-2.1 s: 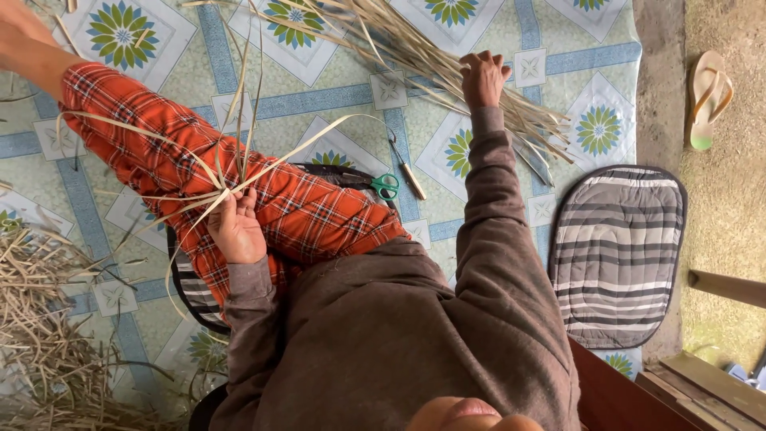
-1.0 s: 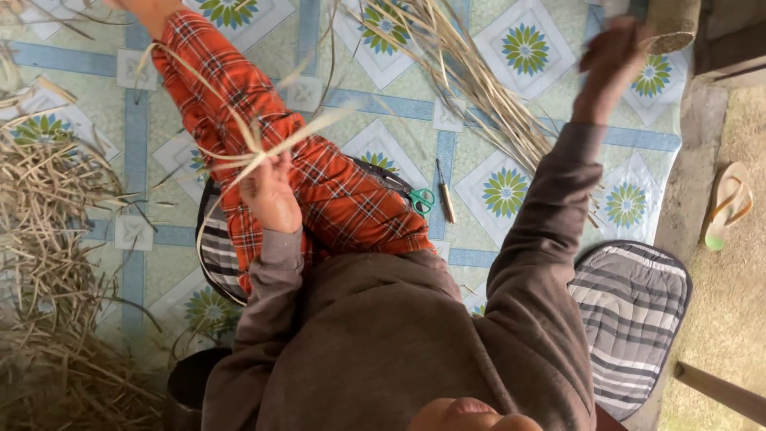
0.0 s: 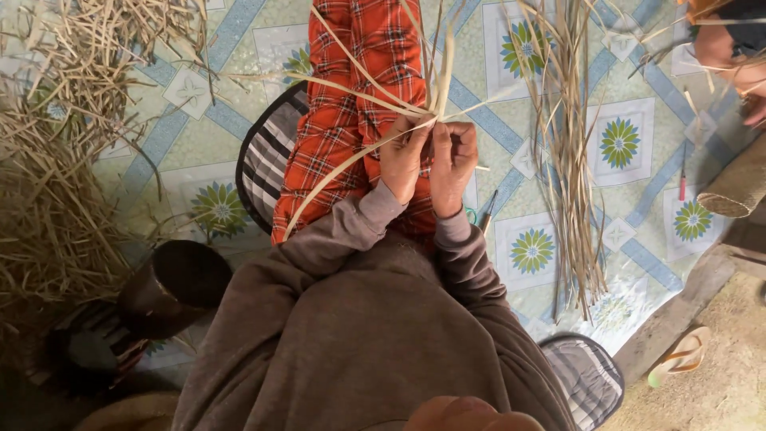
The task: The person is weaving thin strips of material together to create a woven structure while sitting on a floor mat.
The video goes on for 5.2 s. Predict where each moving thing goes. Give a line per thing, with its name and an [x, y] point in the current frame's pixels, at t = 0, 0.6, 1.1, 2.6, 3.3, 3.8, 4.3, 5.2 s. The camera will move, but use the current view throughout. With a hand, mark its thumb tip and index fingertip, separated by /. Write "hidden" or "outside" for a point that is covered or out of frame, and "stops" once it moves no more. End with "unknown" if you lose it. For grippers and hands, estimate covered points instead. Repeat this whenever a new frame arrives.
woven bunch of pale strips: [433, 116] [434, 114] [432, 111] [435, 129] [424, 160] [425, 149] [427, 168] [443, 106]
single pale strip: hidden hidden hidden hidden hidden [553, 132] [531, 98] hidden
left hand: [431, 124]/[433, 125] [432, 119]/[431, 123] [431, 111]/[430, 117] [427, 133]/[425, 139] [421, 165]/[426, 167] [426, 154]/[429, 134] [428, 170]/[435, 150] [443, 107]/[445, 119]
right hand: [440, 127]/[434, 127] [429, 128]/[426, 128] [427, 122]/[425, 121] [461, 118]/[452, 110] [637, 55]/[617, 65] [515, 140]/[511, 137] [523, 110]/[520, 109] [506, 159]/[498, 154]

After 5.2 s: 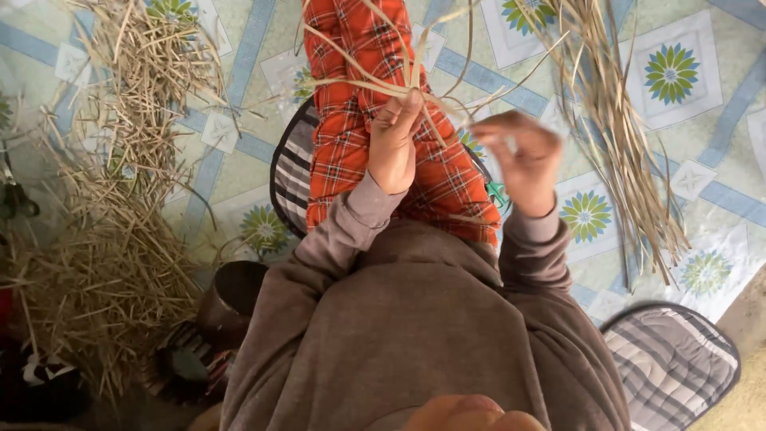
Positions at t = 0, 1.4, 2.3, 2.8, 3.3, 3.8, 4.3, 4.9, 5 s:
woven bunch of pale strips: [413, 93] [337, 77] [455, 124] [445, 120] [437, 119] [457, 131] stops
left hand: [414, 95]/[420, 105] [325, 87]/[328, 85] [451, 132]/[451, 131] [446, 120]/[444, 131] [441, 118]/[437, 131] [460, 141]/[454, 139] [452, 136]/[457, 134] stops
right hand: [481, 131]/[474, 127] [625, 123]/[612, 139] [474, 94]/[469, 89] [461, 151]/[451, 137] [431, 171]/[430, 163] [467, 141]/[465, 143] [472, 136]/[468, 138] stops

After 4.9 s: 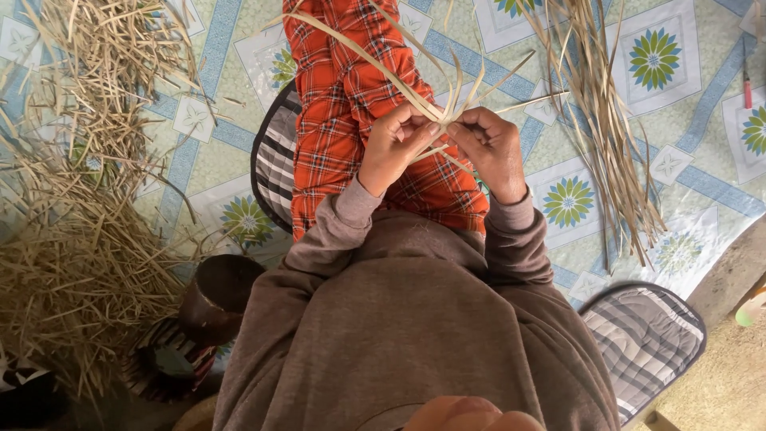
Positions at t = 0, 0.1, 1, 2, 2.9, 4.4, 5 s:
woven bunch of pale strips: [444, 121] [444, 121] [441, 121] [434, 116] [433, 111] [445, 115] [467, 110]
left hand: [436, 125]/[439, 120] [437, 127]/[438, 122] [433, 124]/[428, 122] [434, 121]/[429, 114] [421, 112]/[420, 102] [431, 116]/[435, 107] [450, 123]/[468, 74]
right hand: [457, 129]/[453, 129] [459, 127]/[453, 128] [462, 130]/[460, 112] [445, 107]/[453, 113] [465, 101]/[478, 93] [453, 106]/[452, 115] [478, 99]/[474, 112]

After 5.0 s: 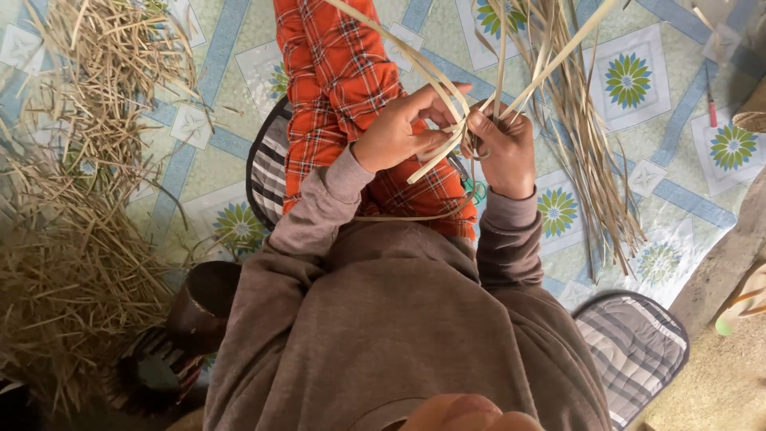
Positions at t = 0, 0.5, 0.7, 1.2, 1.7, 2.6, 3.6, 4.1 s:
woven bunch of pale strips: [463, 122] [459, 119] [454, 119] [447, 115] [436, 117] [440, 128] [427, 130] [426, 126]
left hand: [448, 134]/[465, 88] [447, 133]/[449, 118] [456, 144]/[462, 89] [394, 57]/[399, 28] [425, 116]/[421, 80] [448, 142]/[436, 100] [363, 62]/[378, 59] [435, 116]/[436, 131]
right hand: [474, 112]/[470, 124] [469, 113]/[468, 120] [469, 114]/[465, 119] [451, 117]/[458, 117] [442, 114]/[439, 127] [431, 120]/[429, 125] [416, 133]/[429, 138] [424, 137]/[428, 132]

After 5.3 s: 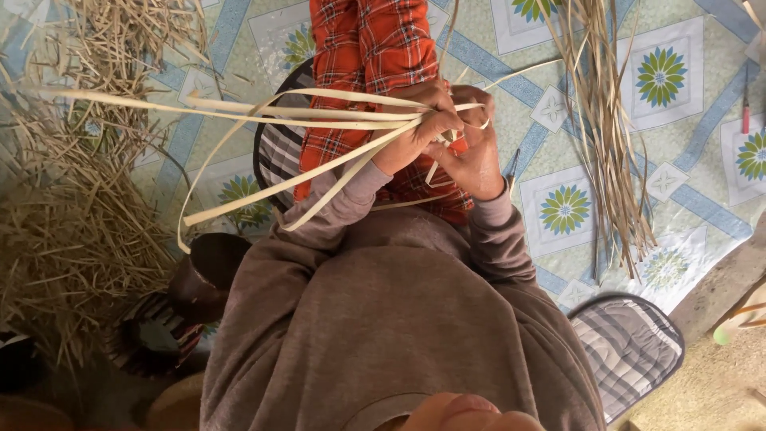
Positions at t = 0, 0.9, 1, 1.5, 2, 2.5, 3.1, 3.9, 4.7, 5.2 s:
woven bunch of pale strips: [433, 116] [441, 131] [446, 130] [445, 134] [446, 139] [443, 134] [433, 149] [426, 135] [415, 144] [419, 141]
left hand: [464, 113]/[460, 124] [309, 79]/[321, 29] [371, 154]/[367, 91] [447, 137]/[448, 130] [449, 159]/[443, 135] [447, 171]/[438, 120] [423, 108]/[434, 147] [421, 112]/[417, 144] [415, 111]/[427, 146] [414, 108]/[420, 136]
right hand: [418, 142]/[438, 116] [438, 133]/[445, 128] [448, 123]/[444, 123] [463, 126]/[449, 130] [467, 122]/[448, 123] [472, 124]/[461, 128] [453, 137]/[444, 135] [444, 200]/[452, 176] [454, 139]/[445, 140] [440, 148]/[440, 149]

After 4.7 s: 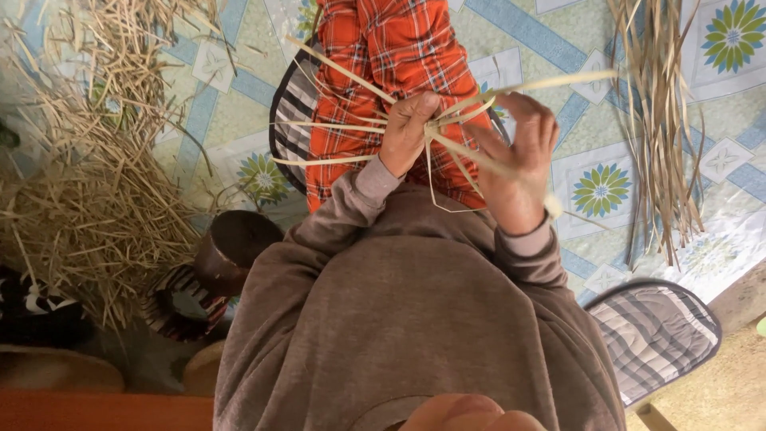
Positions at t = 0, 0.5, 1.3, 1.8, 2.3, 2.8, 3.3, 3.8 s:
woven bunch of pale strips: [431, 127] [434, 126] [448, 124] [462, 126] [495, 112] [460, 121] [455, 137] [462, 124]
left hand: [430, 91]/[444, 128] [429, 89]/[435, 120] [450, 91]/[442, 120] [478, 138]/[458, 119] [469, 134]/[496, 117] [486, 127]/[505, 113] [440, 23]/[448, 72] unknown
right hand: [471, 125]/[462, 126] [456, 135]/[456, 136] [476, 135]/[482, 121] [442, 169]/[444, 142] [493, 119]/[469, 113] [463, 136]/[446, 151] [473, 130]/[441, 143] [479, 127]/[463, 143]

